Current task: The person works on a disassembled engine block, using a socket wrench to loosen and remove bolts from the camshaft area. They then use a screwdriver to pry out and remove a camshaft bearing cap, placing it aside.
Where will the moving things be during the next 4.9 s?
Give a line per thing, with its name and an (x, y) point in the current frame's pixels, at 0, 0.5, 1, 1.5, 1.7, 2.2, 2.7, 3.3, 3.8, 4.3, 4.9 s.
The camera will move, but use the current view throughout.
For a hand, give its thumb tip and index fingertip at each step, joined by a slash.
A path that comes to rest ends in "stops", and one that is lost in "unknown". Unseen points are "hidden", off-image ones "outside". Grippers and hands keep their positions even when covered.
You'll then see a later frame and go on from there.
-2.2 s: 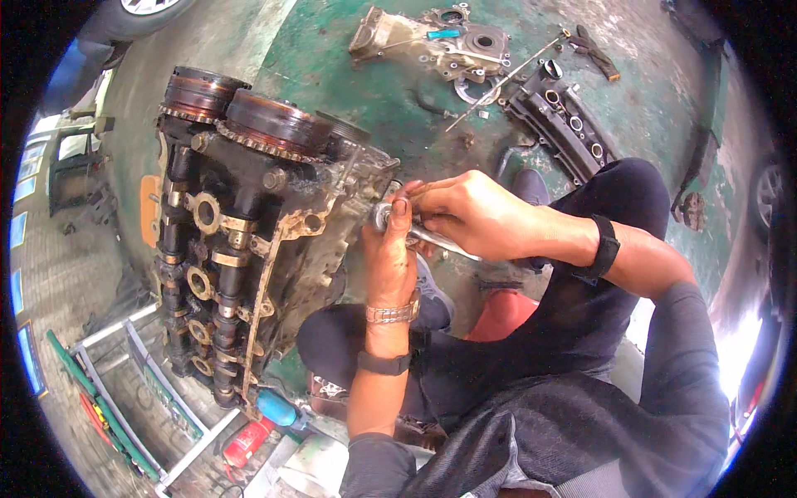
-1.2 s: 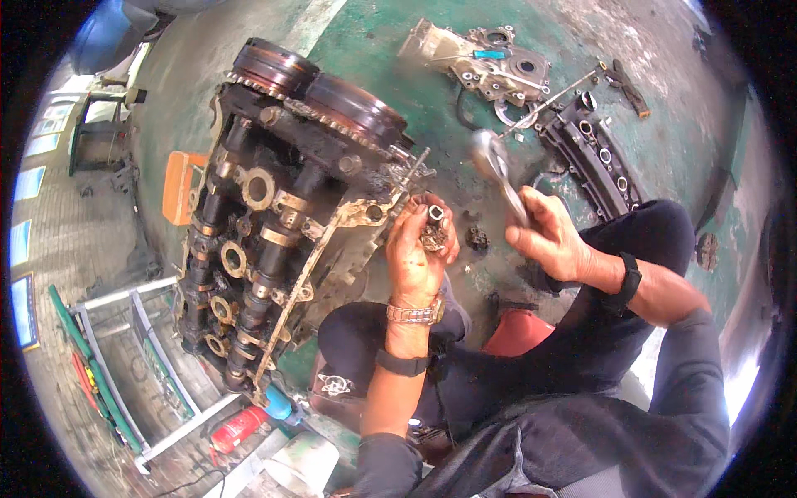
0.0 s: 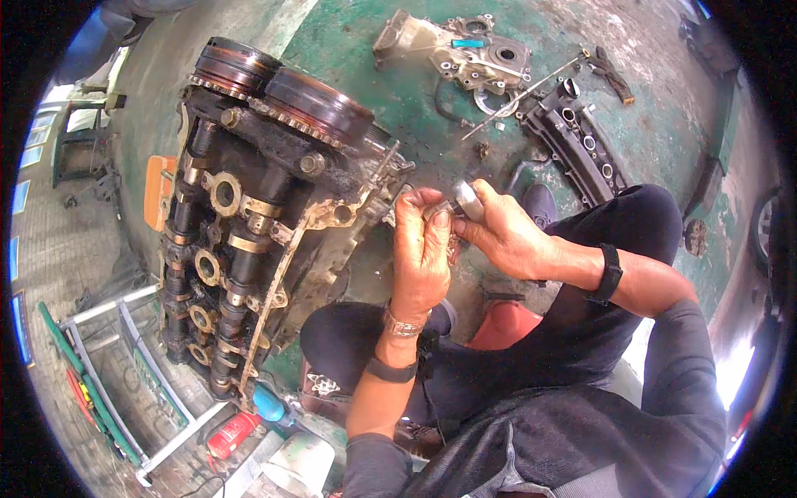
chrome ratchet wrench: (472, 207) (467, 214) (492, 230) (472, 194) (458, 204) (454, 238) (465, 217) (471, 207) (465, 187) (531, 161) (223, 239)
steel socket: (441, 209) (440, 214) (435, 215) (448, 192) (445, 196) (440, 203) (435, 211) (440, 207) (432, 198) (546, 137) (183, 242)
left hand: (442, 211)/(439, 195) (448, 216)/(439, 198) (423, 214)/(425, 186) (445, 214)/(430, 176) (442, 201)/(427, 179) (420, 186)/(449, 222) (396, 194)/(433, 198) (453, 213)/(439, 194) (437, 204)/(422, 202) (426, 211)/(418, 203) (449, 188)/(442, 189)
right hand: (459, 223)/(470, 205) (457, 233)/(462, 212) (464, 219)/(458, 224) (455, 207)/(458, 191) (460, 226)/(470, 206) (462, 247)/(468, 230) (450, 236)/(445, 233) (456, 231)/(440, 214) (471, 212)/(476, 193) (534, 183)/(537, 154) (246, 247)/(239, 229)

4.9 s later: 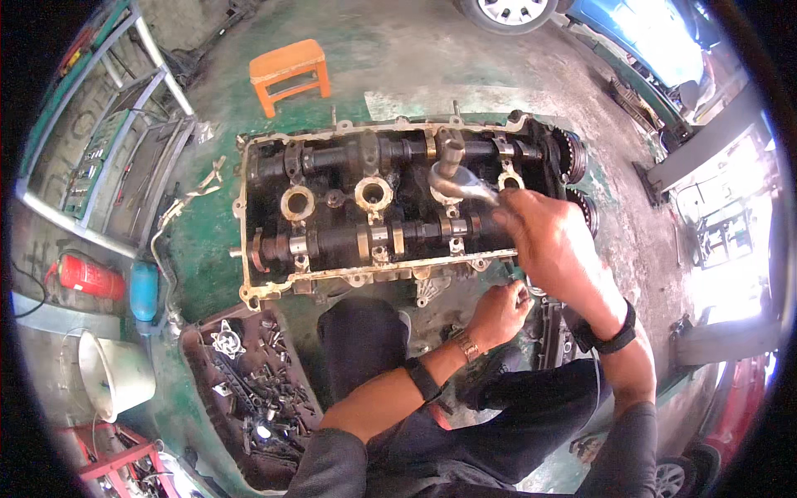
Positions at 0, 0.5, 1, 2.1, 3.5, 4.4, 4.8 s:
chrome ratchet wrench: (488, 197) (460, 204) (476, 194) (504, 190) (492, 118) (544, 166) (538, 172)
steel socket: (451, 153) (420, 178) (432, 177) (453, 176) (463, 93) (518, 124) (523, 127)
left hand: (530, 300)/(522, 298) (538, 304)/(529, 300) (536, 306)/(527, 302) (535, 310)/(527, 306) (546, 308)/(535, 305) (541, 307)/(532, 304) (538, 307)/(529, 305)
right hand: (504, 220)/(510, 209) (491, 213)/(498, 203) (496, 210)/(501, 199) (505, 209)/(514, 199) (513, 132)/(506, 126) (553, 196)/(549, 164) (538, 196)/(546, 178)

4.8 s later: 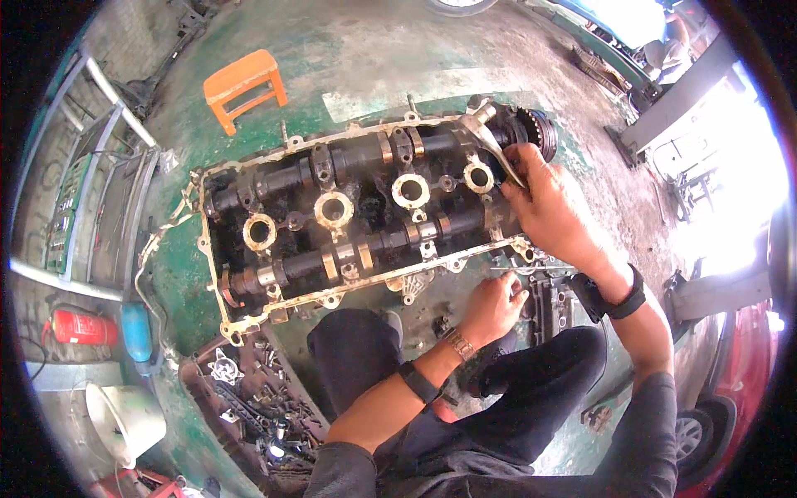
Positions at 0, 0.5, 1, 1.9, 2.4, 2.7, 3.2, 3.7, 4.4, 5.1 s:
chrome ratchet wrench: (504, 162) (495, 210) (495, 210) (495, 210) (495, 210) (503, 170) (495, 182) (461, 142) (454, 140) (435, 196)
steel socket: (484, 112) hidden hidden hidden hidden (474, 127) (472, 133) (437, 114) (427, 105) (394, 170)
right hand: (510, 183)/(515, 163) (478, 155)/(481, 114) (413, 171)/(403, 131) (415, 169)/(407, 131) (454, 161)/(452, 110) (520, 199)/(535, 181) (521, 202)/(521, 183) (498, 162)/(490, 130) (492, 159)/(487, 130) (469, 205)/(466, 186)

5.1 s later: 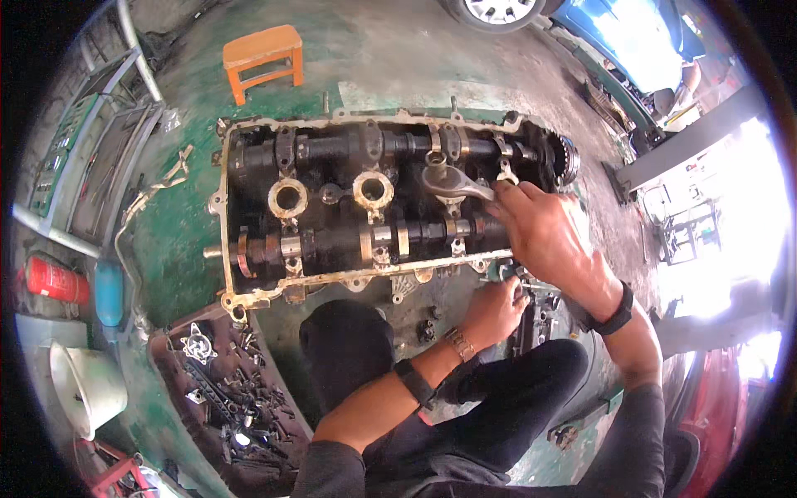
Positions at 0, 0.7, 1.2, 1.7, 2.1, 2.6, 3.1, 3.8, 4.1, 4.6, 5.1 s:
chrome ratchet wrench: (483, 193) (538, 160) (544, 168) (544, 216) (544, 216) (544, 216) (544, 216) (544, 216) (536, 191) (568, 159) (468, 137)
steel socket: (436, 163) (517, 118) (523, 125) (529, 132) (529, 132) (529, 132) (529, 132) (529, 132) (528, 132) (532, 96) (445, 76)
right hand: (498, 210)/(497, 192) (549, 177)/(552, 169) (550, 193)/(555, 180) (542, 189)/(550, 172) (453, 165)/(447, 116) (451, 166)/(445, 126) (451, 163)/(447, 126) (523, 196)/(536, 159) (532, 227)/(539, 196) (562, 184)/(561, 178) (490, 183)/(477, 139)

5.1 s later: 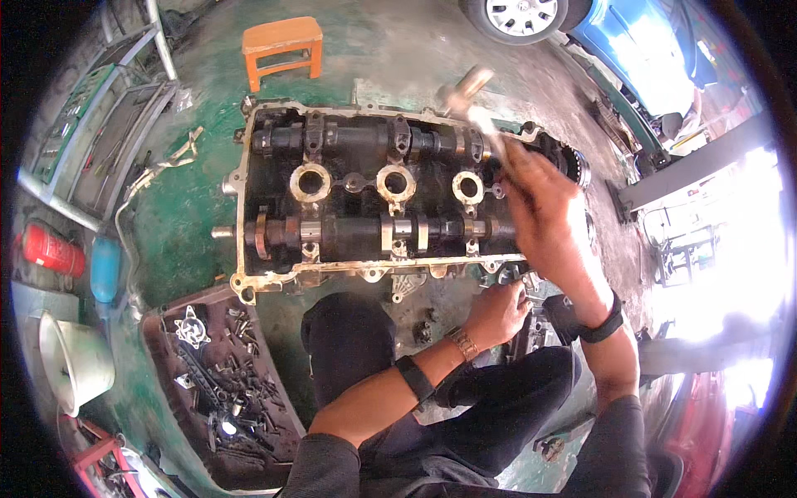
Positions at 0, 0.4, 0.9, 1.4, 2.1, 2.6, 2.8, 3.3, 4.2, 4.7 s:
chrome ratchet wrench: (494, 141) (514, 149) (531, 173) (545, 175) (522, 198) (494, 213) (521, 184) (502, 211) (631, 233) (493, 322)
steel socket: (474, 81) (488, 83) (519, 119) (532, 117) (492, 154) (446, 208) (477, 165) (455, 225) (654, 198) hidden
left hand: (526, 305)/(518, 298) (527, 306)/(518, 300) (530, 304)/(519, 300) (528, 306)/(519, 301) (528, 309)/(518, 302) (528, 305)/(520, 301) (528, 307)/(519, 301) (528, 305)/(518, 300) (521, 301)/(512, 297) (498, 270)/(495, 270)
right hand: (509, 188)/(500, 145) (523, 187)/(521, 153) (537, 224)/(528, 190) (546, 216)/(543, 177) (542, 230)/(534, 192) (528, 228)/(511, 195) (546, 206)/(533, 174) (538, 206)/(521, 174) (626, 250)/(618, 241) (495, 315)/(490, 321)

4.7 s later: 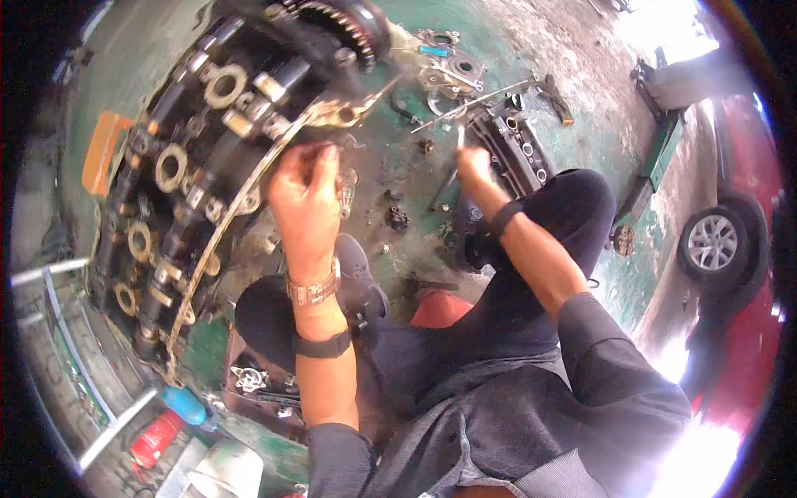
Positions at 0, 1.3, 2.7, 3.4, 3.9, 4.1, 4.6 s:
teal-handled screwdriver: (422, 50) (422, 22) (282, 154) (250, 155) (255, 140) (254, 136) (259, 146)
left hand: (333, 151)/(333, 152) (395, 246)/(384, 237) (141, 257)/(141, 246) (121, 185)/(109, 166) (161, 156)/(143, 127) stops
right hand: (454, 147)/(455, 156) (438, 70)/(437, 53) (414, 166)/(371, 119) (335, 159)/(303, 132) (336, 147)/(308, 123) (329, 141)/(306, 118) (328, 164)/(313, 146)

